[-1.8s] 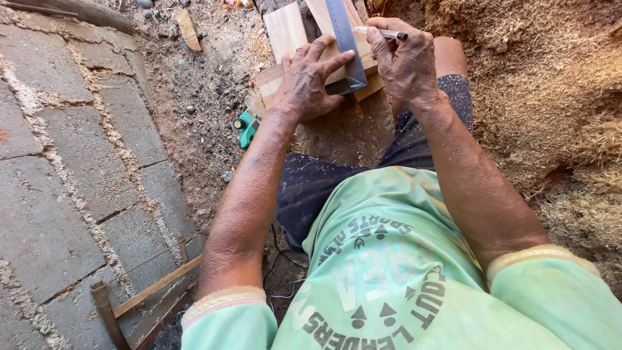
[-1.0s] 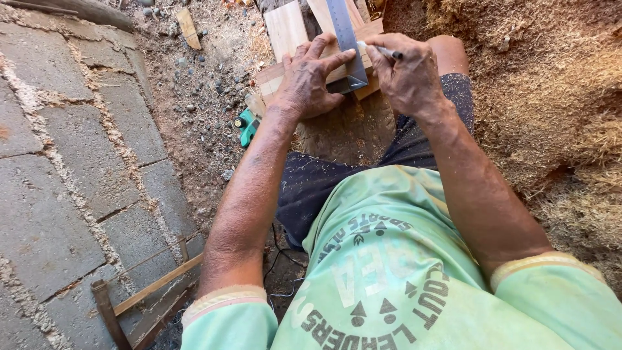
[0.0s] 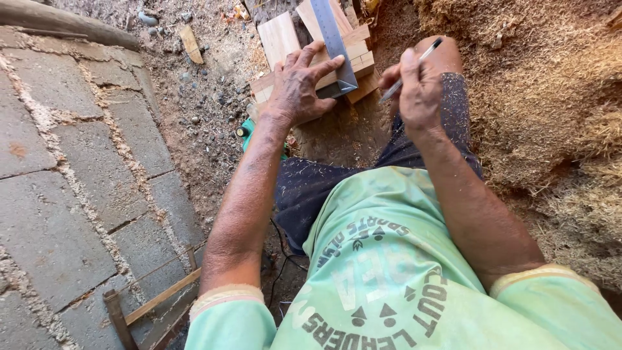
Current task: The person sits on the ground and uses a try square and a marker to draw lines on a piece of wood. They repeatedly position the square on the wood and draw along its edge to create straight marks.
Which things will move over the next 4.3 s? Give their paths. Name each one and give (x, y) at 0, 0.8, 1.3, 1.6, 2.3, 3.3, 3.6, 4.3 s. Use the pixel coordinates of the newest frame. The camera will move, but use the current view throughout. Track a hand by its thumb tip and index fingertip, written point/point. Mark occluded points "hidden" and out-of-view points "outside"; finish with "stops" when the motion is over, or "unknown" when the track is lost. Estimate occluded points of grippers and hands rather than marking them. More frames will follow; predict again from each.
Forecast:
metal try square: (340, 60) (348, 58) (350, 59) (350, 57) (348, 58) (349, 61) (351, 59) (263, 43)
white marker pen with black cap: (410, 70) (381, 73) (382, 73) (382, 72) (401, 41) (383, 64) (390, 69) (442, 44)
left hand: (330, 103)/(341, 59) (340, 100)/(348, 56) (342, 102)/(350, 57) (341, 100)/(350, 57) (337, 104)/(347, 58) (338, 106)/(349, 61) (339, 106)/(351, 61) (265, 82)/(259, 69)
right hand: (406, 55)/(393, 70) (358, 78)/(351, 81) (359, 78)/(353, 81) (360, 78)/(352, 79) (397, 33)/(386, 30) (374, 60)/(370, 54) (381, 65)/(376, 62) (425, 55)/(417, 66)

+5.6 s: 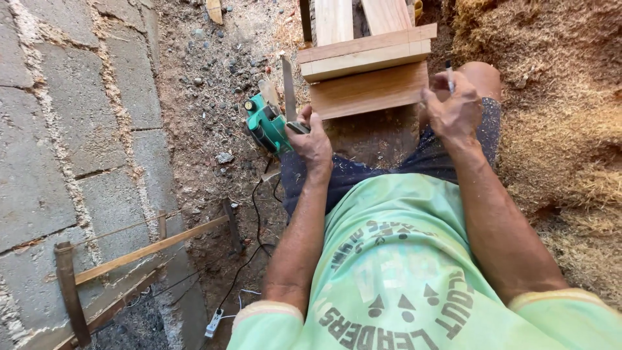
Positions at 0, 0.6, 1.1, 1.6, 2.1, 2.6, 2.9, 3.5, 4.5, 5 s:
metal try square: (290, 102) (300, 115) (294, 93) (287, 85) (283, 79) (296, 90) (300, 81) (343, 49) (309, 86) (268, 99)
white marker pen with black cap: (451, 81) (385, 44) (538, 7) (597, 57) (595, 63) (591, 56) (554, 57) (446, 50) (413, 78) (449, 58)
light brown wooden board: (369, 90) (375, 96) (375, 87) (374, 68) (373, 62) (383, 76) (377, 79) stops
thick pale yellow wooden board: (365, 60) (364, 65) (472, 25) (524, 58) (526, 61) (535, 33) (505, 33) (389, 48) (343, 83) (302, 97)
reddish wooden board: (366, 44) (361, 50) (516, 17) hidden hidden hidden hidden (425, 19) (379, 70) (401, 55)
left hand: (314, 115)/(305, 114) (333, 107)/(306, 111) (321, 96)/(294, 100) (309, 71)/(312, 78) (309, 61)/(307, 70) (320, 89)/(314, 88) (319, 91)/(305, 90) (400, 78)/(359, 69) (330, 103)/(330, 101) (299, 113)/(288, 127)
right hand: (427, 92)/(436, 80) (393, 70)/(385, 35) (478, 23)/(498, 0) (539, 56)/(537, 42) (549, 62)/(543, 59) (536, 60)/(534, 53) (512, 67)/(505, 65) (404, 83)/(410, 69) (390, 93)/(392, 65) (414, 67)/(420, 42)

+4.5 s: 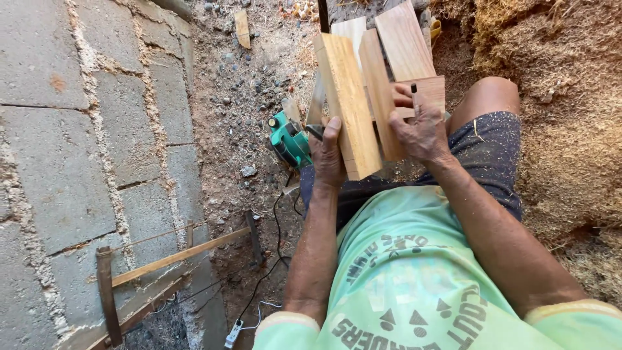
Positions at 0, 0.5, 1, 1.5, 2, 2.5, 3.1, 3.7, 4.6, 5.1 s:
metal try square: (316, 109) (278, 123) (282, 138) (301, 127) (274, 141) (328, 132) (359, 117) (355, 119) (362, 115) (363, 116)
white marker pen with black cap: (415, 97) (450, 77) (398, 77) (381, 129) (398, 96) (378, 101) (380, 118) (387, 126) (321, 127) (328, 120)
thick pale yellow wooden board: (348, 105) (311, 117) (312, 126) (340, 115) (388, 100) (390, 93) (405, 96) (414, 88) stops
reddish wooden board: (381, 92) (402, 78) (388, 47) (372, 87) (372, 87) (372, 87) (372, 87) (372, 87) (372, 87) hidden
left hand: (336, 124)/(336, 122) (307, 134)/(297, 147) (309, 144)/(299, 152) (323, 147)/(323, 143) (301, 165)/(295, 154) (346, 155)/(339, 153) (380, 131)/(374, 128) (382, 142)/(366, 143) (329, 128)/(325, 125) (339, 120)/(333, 118)
right hand: (394, 112)/(395, 86) (416, 88)/(420, 63) (395, 76)/(397, 73) (360, 169)/(355, 120) (400, 132)/(387, 86) (379, 131)/(374, 81) (393, 149)/(361, 113) (394, 145)/(362, 123) (399, 140)/(366, 117) (399, 138)/(368, 116)

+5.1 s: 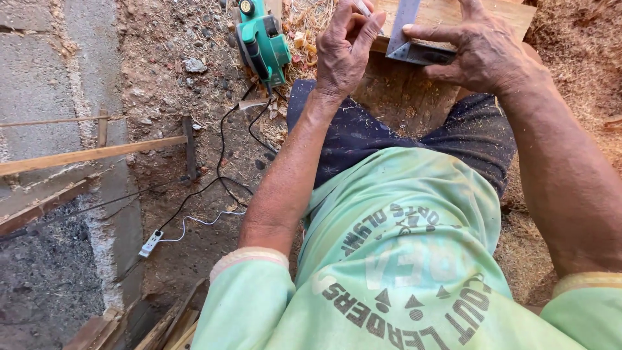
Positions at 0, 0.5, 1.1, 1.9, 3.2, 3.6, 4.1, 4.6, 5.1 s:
white marker pen with black cap: (365, 12) (369, 11) (373, 10) (379, 13) (383, 14) (383, 14) (382, 16) (384, 16) (362, 4)
left hand: (381, 17)/(372, 12) (383, 18)/(378, 10) (387, 18)/(382, 12) (394, 25)/(386, 15) (398, 28)/(387, 21) (397, 27)/(387, 20) (397, 28)/(388, 22) (398, 28)/(387, 23) (382, 12)/(373, 7)

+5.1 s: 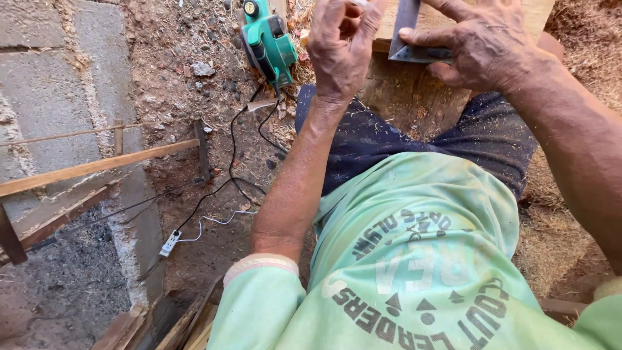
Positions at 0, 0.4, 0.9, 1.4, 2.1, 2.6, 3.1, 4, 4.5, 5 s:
metal try square: (404, 29) (401, 26) (402, 23) (401, 26) (401, 26) (402, 26) (401, 19) (477, 9) (474, 5) outside
white marker pen with black cap: (360, 4) (368, 5) outside (361, 48) (362, 5) outside (358, 55) (442, 52) (516, 43) (549, 33)
left hand: (381, 11)/(371, 5) outside outside (378, 41)/(379, 40) outside outside (368, 50)/(369, 49) (460, 62)/(455, 28) (454, 69)/(458, 41) (451, 45)/(469, 18)
right hand: (433, 69)/(407, 34) (438, 73)/(406, 41) (439, 75)/(404, 44) (438, 77)/(405, 44) (436, 73)/(404, 40) (437, 73)/(405, 43) (436, 68)/(405, 38) (452, 57)/(473, 27) (511, 56)/(527, 30) (530, 50)/(561, 17)

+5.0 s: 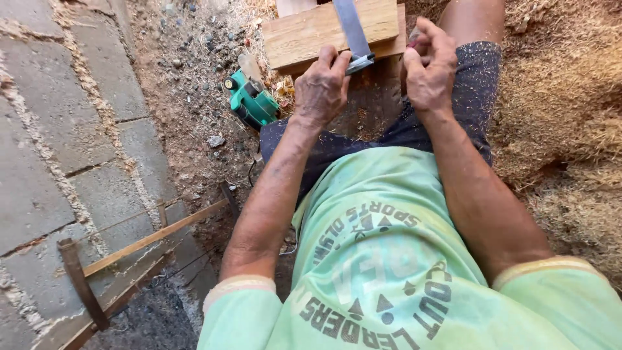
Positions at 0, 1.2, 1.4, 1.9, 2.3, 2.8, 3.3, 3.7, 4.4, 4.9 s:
white marker pen with black cap: (414, 37) (420, 34) (397, 31) (386, 34) (384, 37) (384, 37) (386, 36) (388, 36) (400, 26) (401, 24)
left hand: (347, 76)/(347, 54) (338, 70)/(362, 48) (333, 73)/(360, 50) (333, 73)/(359, 50) (331, 75)/(357, 50) (332, 74)/(358, 50) (334, 72)/(360, 51) (335, 73)/(361, 50) (338, 70)/(363, 49) (344, 69)/(366, 48)
right hand: (409, 54)/(414, 24) (420, 22)/(416, 15) (395, 27)/(402, 16) (394, 27)/(410, 2) (392, 29)/(407, 3) (390, 29)/(398, 13) (391, 31)/(400, 10) (391, 31)/(408, 5) (390, 28)/(404, 21) (390, 27)/(406, 21)

